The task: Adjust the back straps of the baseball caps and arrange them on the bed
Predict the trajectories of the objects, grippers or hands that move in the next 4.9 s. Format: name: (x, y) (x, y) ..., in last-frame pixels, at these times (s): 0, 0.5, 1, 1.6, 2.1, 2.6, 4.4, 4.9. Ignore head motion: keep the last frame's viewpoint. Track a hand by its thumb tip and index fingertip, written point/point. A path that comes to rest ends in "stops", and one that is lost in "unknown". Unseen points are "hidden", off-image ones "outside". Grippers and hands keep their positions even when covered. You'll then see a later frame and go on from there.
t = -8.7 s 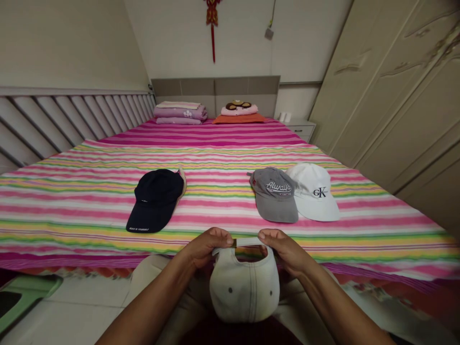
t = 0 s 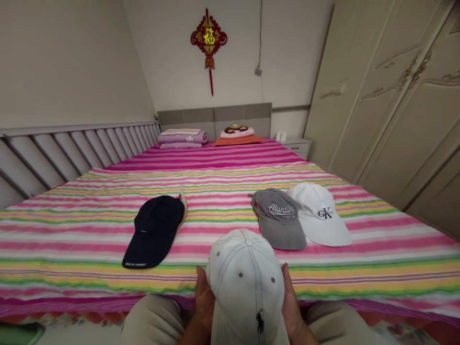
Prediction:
white cap with navy pony logo: hidden (249, 279) (238, 229) (241, 208) (239, 211) (239, 212) (223, 227) (223, 227)
dark navy baseball cap: (154, 230) (154, 230) (154, 230) (154, 230) (154, 230) (154, 230) (144, 225) (181, 239)
left hand: (205, 265)/(230, 263) (214, 325)/(225, 290) (217, 248)/(218, 228) (225, 225)/(224, 213) (224, 227)/(222, 215) (227, 226)/(224, 216) (138, 258)/(133, 256) (182, 301)/(179, 279)
right hand: (281, 260)/(253, 267) (280, 256)/(247, 261) (279, 252)/(262, 253) (273, 259)/(262, 261) (257, 243)/(258, 247) (255, 246)/(258, 247) unknown

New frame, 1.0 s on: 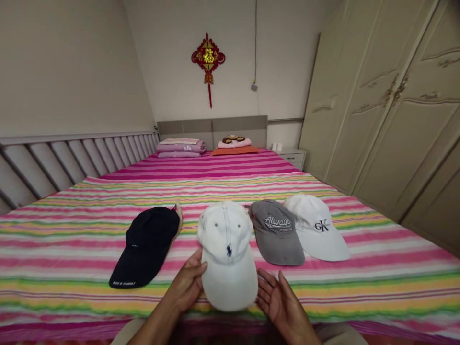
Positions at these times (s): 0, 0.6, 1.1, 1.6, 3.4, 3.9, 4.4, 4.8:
white cap with navy pony logo: (228, 254) (235, 224) (233, 227) (233, 229) (216, 246) stops
dark navy baseball cap: (146, 245) (146, 245) (146, 245) (146, 245) (136, 239) (174, 256) (221, 289) (227, 316)
left hand: (212, 264)/(214, 242) (221, 238)/(220, 225) (221, 240)/(218, 227) (224, 239)/(220, 229) (128, 276)/(122, 274) (172, 326)/(170, 301) outside/(201, 329) (172, 301)/(183, 294)
right hand: (277, 268)/(259, 269) (271, 276)/(259, 278) (254, 259)/(255, 262) (252, 261)/(255, 262) unknown

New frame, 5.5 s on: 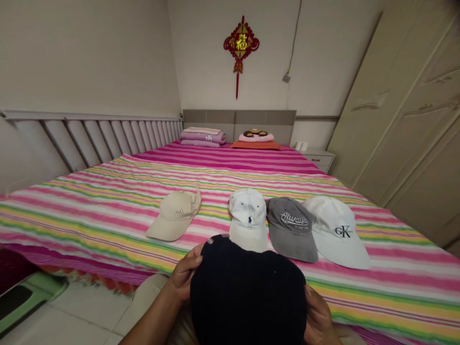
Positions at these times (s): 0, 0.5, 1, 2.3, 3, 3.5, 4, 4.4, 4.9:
dark navy baseball cap: (248, 297) (249, 309) (240, 317) (249, 320) (253, 321) (254, 323) (254, 325) stops
left hand: (204, 256)/(211, 249) (225, 254)/(232, 247) (238, 268)/(238, 262) (253, 277)/(248, 263) (242, 258)/(247, 260) (247, 262)/(249, 261) (247, 269)/(246, 262) stops
right hand: (300, 286)/(289, 281) (312, 296)/(300, 287) (299, 273)/(290, 292) (252, 262)/(256, 276) (261, 269)/(264, 281) (262, 270)/(266, 284) (256, 265)/(258, 280) (255, 266)/(258, 279) (254, 268)/(257, 277)

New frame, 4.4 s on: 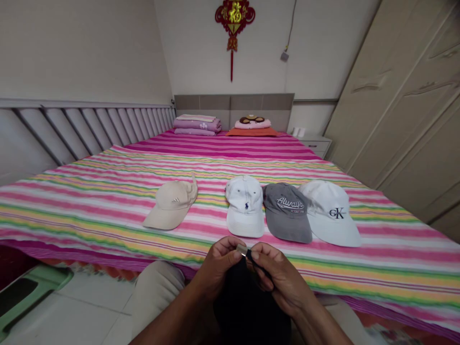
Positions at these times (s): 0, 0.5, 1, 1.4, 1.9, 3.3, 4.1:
left hand: (243, 253)/(243, 247) (243, 252)/(243, 245) (243, 256)/(243, 247) (244, 259)/(244, 252) (238, 257)/(239, 248) (243, 259)/(245, 255) (240, 264)/(240, 265)
right hand: (251, 250)/(254, 261) (250, 251)/(253, 259) (248, 249)/(254, 262) (254, 256)/(257, 253) (254, 255)/(256, 271) (249, 259)/(255, 256) (249, 254)/(252, 256)

